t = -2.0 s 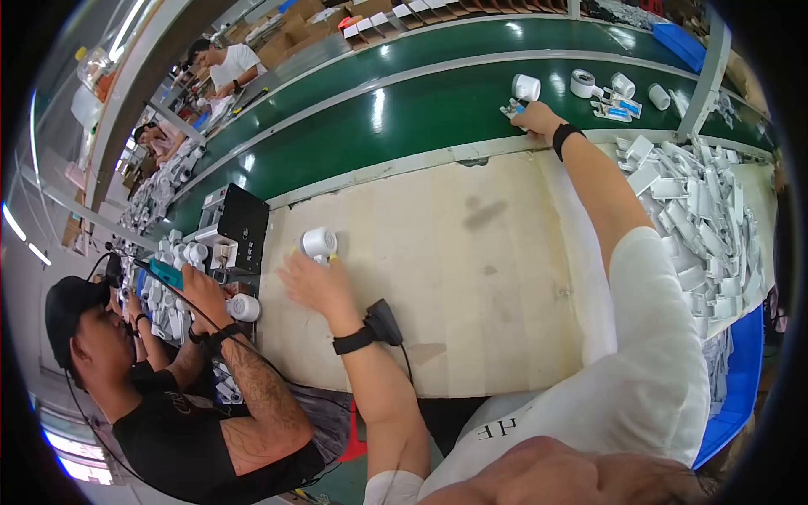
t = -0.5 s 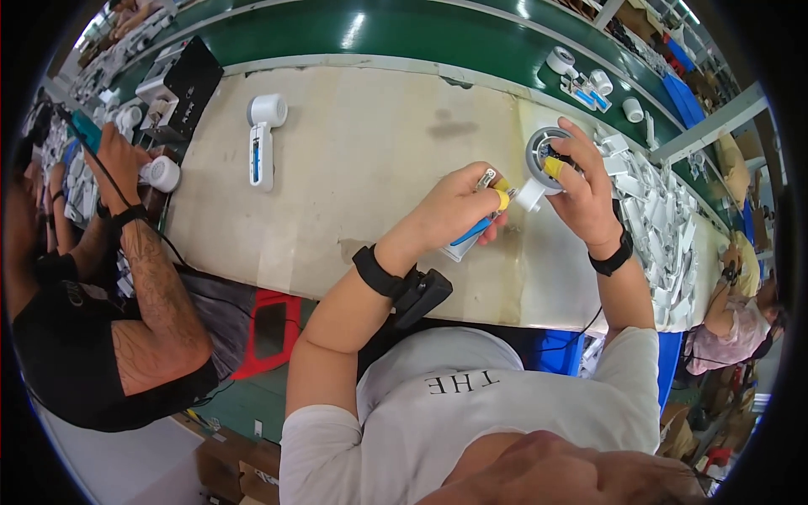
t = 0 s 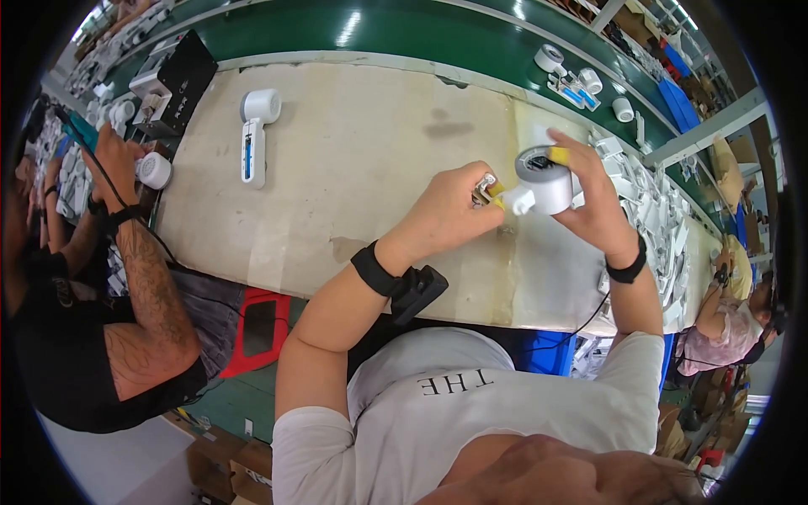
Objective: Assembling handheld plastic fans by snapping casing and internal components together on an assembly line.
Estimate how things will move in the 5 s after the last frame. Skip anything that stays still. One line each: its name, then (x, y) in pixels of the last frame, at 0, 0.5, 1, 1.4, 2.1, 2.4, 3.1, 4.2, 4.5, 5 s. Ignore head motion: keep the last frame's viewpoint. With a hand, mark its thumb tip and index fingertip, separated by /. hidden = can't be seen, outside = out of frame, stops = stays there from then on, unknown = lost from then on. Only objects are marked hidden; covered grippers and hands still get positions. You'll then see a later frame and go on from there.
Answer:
white handheld fan with blue battery: (525, 192) (514, 196) (457, 150) (453, 143) (411, 143) (386, 140) (355, 121) (273, 136) stops
white handheld fan with blue battery: (557, 73) (557, 73) (557, 73) (557, 73) (557, 73) (557, 73) (557, 73) (470, 88) (489, 171) (486, 203)
white plastic handle cover: hidden hidden hidden (591, 161) (470, 167) (445, 169) (427, 137) hidden hidden hidden
left hand: (497, 212)/(486, 200) (498, 221)/(494, 211) (461, 150)/(479, 143) (462, 152)/(471, 135) (442, 148)/(445, 128) (408, 143)/(411, 114) (374, 106)/(385, 83) (398, 117)/(426, 132) (463, 149)/(491, 157) (474, 161)/(499, 172)
right hand: (547, 198)/(552, 154) (535, 203)/(520, 159) (581, 195)/(581, 181) (581, 178)/(597, 156) (462, 180)/(479, 132) (478, 192)/(471, 188) (440, 160)/(446, 155) (472, 105)/(470, 78) (488, 190)/(502, 148) (500, 239)/(501, 162)

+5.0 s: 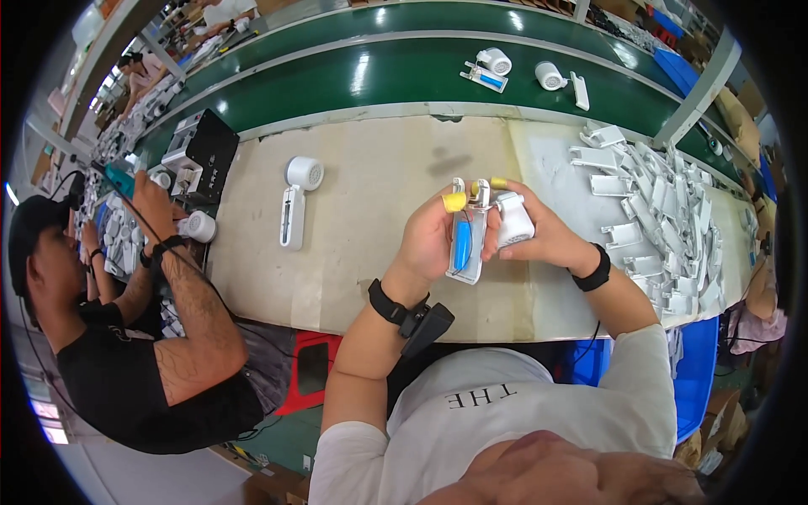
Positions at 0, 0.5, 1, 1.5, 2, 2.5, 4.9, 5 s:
white handheld fan with blue battery: (486, 227) (497, 206) (499, 214) (490, 211) (451, 192) (431, 186) (312, 175) (293, 190)
white handheld fan with blue battery: (489, 69) (489, 69) (489, 69) (489, 69) (489, 69) (489, 69) (489, 69) (381, 67)
white plastic handle cover: hidden hidden hidden hidden (603, 188) (472, 200) hidden hidden
left hand: (459, 193)/(486, 197) (476, 221)/(478, 209) (484, 241)/(479, 227) (486, 230)/(492, 231) (454, 198)/(468, 183) (443, 199)/(447, 178) (328, 178)/(312, 167) (309, 207)/(291, 199)
right hand: (507, 258)/(496, 185) (530, 184)/(524, 165) (530, 221)/(498, 169) (557, 196)/(544, 169) (605, 225)/(597, 193) (472, 215)/(471, 158) (401, 130)/(408, 128) (396, 86)/(407, 83)

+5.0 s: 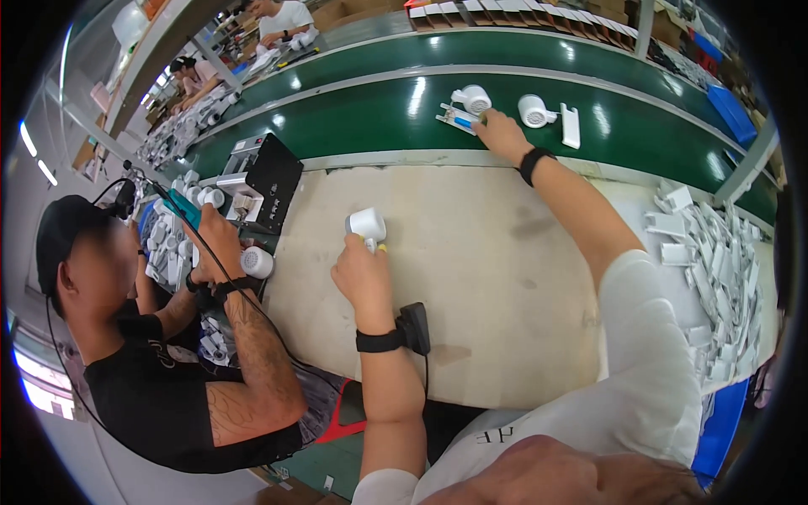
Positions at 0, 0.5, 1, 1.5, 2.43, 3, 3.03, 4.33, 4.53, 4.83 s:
white handheld fan with blue battery: (466, 110) (442, 175) (569, 304) (597, 306) (619, 315) (600, 296) (603, 296) (547, 283) (555, 292) (550, 280)
white plastic handle cover: hidden hidden hidden hidden hidden (690, 376) (689, 378) (571, 312) (576, 303) (610, 284)
left hand: (383, 254)/(363, 244) (429, 212)/(451, 208) (541, 248)/(563, 254) (572, 292)/(576, 286) (586, 327)/(577, 310) (550, 274)/(566, 265) (548, 274)/(564, 264) (551, 279)/(553, 246) (551, 280)/(550, 248) (547, 273)/(545, 241)
right hand: (476, 128)/(486, 126) (482, 171)/(477, 184) (589, 305)/(612, 248) (621, 274)/(632, 255) (623, 302)/(603, 269) (688, 383)/(695, 356) (684, 392)/(692, 362) (570, 319)/(577, 285) (569, 322)/(577, 272) (593, 308)/(603, 250)

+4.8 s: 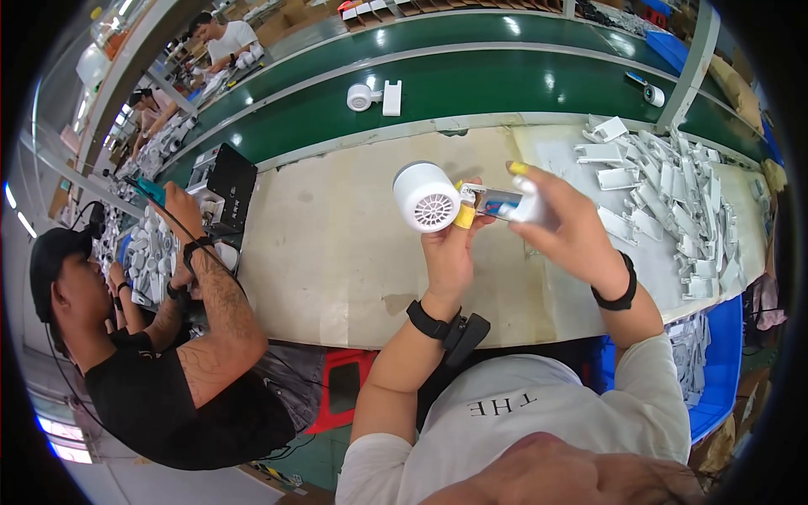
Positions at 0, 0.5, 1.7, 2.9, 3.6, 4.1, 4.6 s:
white handheld fan with blue battery: (454, 201) (443, 204) (333, 180) (292, 225) stops
white handheld fan with blue battery: (374, 97) (374, 97) (374, 97) (443, 191) (474, 235) (484, 224) (504, 221)
white plastic handle cover: (530, 203) (484, 211) hidden hidden hidden hidden hidden
left hand: (468, 207)/(463, 181) (458, 211)/(451, 186) (339, 189)/(334, 179) (436, 167)/(464, 170) (456, 193)/(487, 203) (466, 203)/(484, 200) (499, 233)/(499, 223)
right hand: (521, 230)/(516, 174) (491, 230)/(480, 175) (413, 211)/(416, 201) (470, 216)/(467, 212) (523, 260)/(507, 199) (536, 235)/(534, 179) (551, 218)/(543, 188)

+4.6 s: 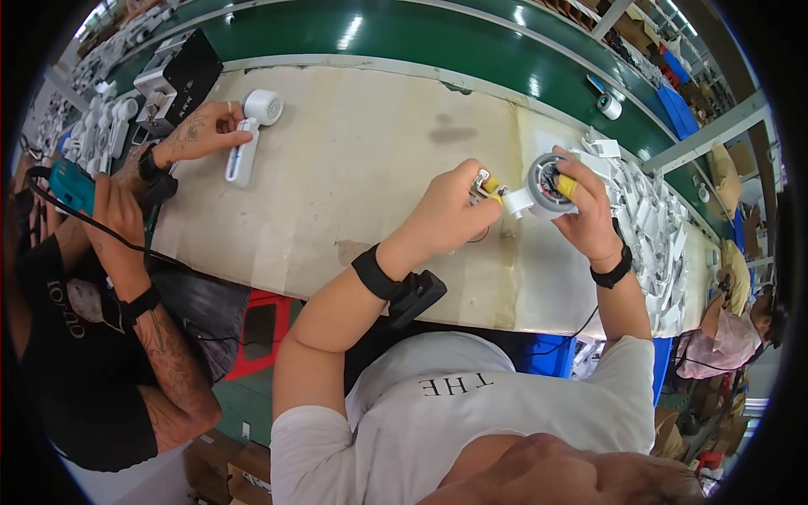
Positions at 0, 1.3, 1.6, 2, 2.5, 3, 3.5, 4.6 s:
white handheld fan with blue battery: (520, 194) (483, 156) (483, 151) (473, 148) (461, 146) (439, 144) (403, 117) (289, 134)
white handheld fan with blue battery: (605, 100) (605, 100) (605, 100) (605, 100) (605, 100) (605, 100) (605, 100) (494, 143)
white plastic handle cover: hidden hidden (536, 215) (497, 180) (481, 165) (460, 173) (415, 169) hidden
left hand: (492, 205)/(492, 195) (476, 162)/(483, 155) (472, 157)/(479, 147) (457, 155)/(461, 141) (456, 153)/(459, 132) (428, 143)/(429, 120) (397, 127)/(391, 108) (448, 115)/(479, 129)
right hand: (541, 207)/(554, 176) (575, 226)/(578, 194) (548, 239)/(549, 211) (513, 210)/(529, 161) (488, 195)/(504, 146) (488, 188)/(476, 183) (458, 189)/(460, 173) (509, 176)/(509, 125)

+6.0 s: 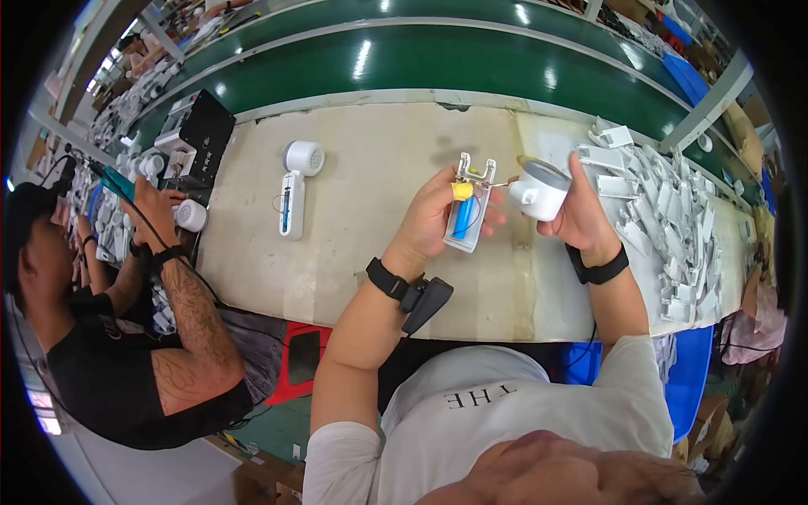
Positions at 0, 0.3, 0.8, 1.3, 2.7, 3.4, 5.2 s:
white handheld fan with blue battery: (505, 197) (495, 194) (509, 209) (519, 205) (486, 182) (455, 160) (383, 137)
white plastic handle cover: hidden hidden hidden hidden (632, 207) (489, 192) hidden
left hand: (464, 177)/(482, 171) (452, 170)/(474, 166) (490, 208)/(496, 206) (501, 229)/(489, 212) (479, 188)/(491, 175) (444, 173)/(450, 159) (356, 165)/(348, 149)
right hand: (563, 165)/(523, 161) (530, 218)/(541, 150) (536, 241)/(562, 175) (542, 236)/(545, 163) (628, 218)/(629, 201) (497, 211)/(488, 150) (462, 226)/(460, 203)

